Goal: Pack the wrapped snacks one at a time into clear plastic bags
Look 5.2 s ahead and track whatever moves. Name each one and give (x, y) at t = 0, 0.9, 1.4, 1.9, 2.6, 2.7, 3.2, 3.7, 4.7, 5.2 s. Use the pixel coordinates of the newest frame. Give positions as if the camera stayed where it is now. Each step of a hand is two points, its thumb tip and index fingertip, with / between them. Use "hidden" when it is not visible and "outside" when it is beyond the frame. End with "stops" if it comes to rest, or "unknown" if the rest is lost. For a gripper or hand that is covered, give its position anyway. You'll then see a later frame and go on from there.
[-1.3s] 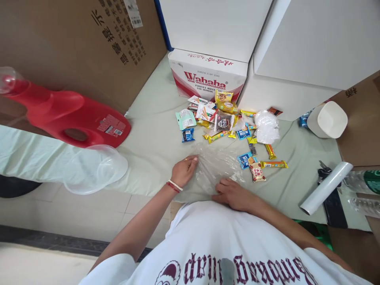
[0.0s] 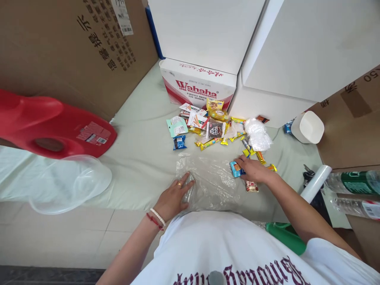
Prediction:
clear plastic sheet: (209, 182) (206, 190) (211, 184) (209, 184) (207, 184) (207, 184) (207, 184) (208, 185) (205, 175) (202, 171)
dark blue wrapped snack: (179, 142) (174, 142) (210, 180) (211, 180) (211, 180) (211, 180) (211, 180) (211, 180) (204, 182) (201, 182)
blue wrapped snack: hidden hidden hidden hidden hidden hidden hidden (210, 171) (210, 179) (211, 180)
brown snack in clear packet: (216, 129) (216, 129) (216, 129) (212, 131) (241, 141) stops
white snack sachet: (198, 120) (198, 120) (198, 120) (198, 120) (195, 137) (191, 142) stops
left hand: (183, 204)/(194, 182) (185, 208)/(193, 184) (183, 198)/(197, 176) (188, 200)/(189, 186) (180, 196)/(186, 186) (180, 196)/(187, 186) (181, 195)/(184, 181) (181, 192)/(181, 178) (177, 180)/(177, 184) (188, 174)/(178, 160)
right hand: (243, 175)/(234, 163) (173, 146)/(176, 139) (214, 188)/(205, 175) (215, 137)/(212, 123) (211, 142)/(210, 133) (214, 144)/(210, 137) (209, 130)/(209, 125) (218, 166)/(214, 167) (230, 181)/(231, 188) (204, 164)/(203, 161)

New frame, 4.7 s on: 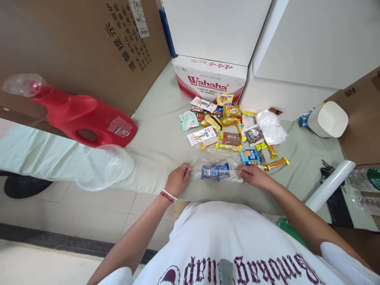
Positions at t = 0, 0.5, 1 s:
dark blue wrapped snack: (214, 173) (211, 174) (206, 171)
blue wrapped snack: (220, 169) (221, 171) (210, 168)
left hand: (190, 169)/(189, 173) (199, 164)/(190, 152) (194, 166)/(196, 162)
right hand: (240, 173)/(241, 180) (214, 156)/(213, 153) (216, 178)/(209, 179)

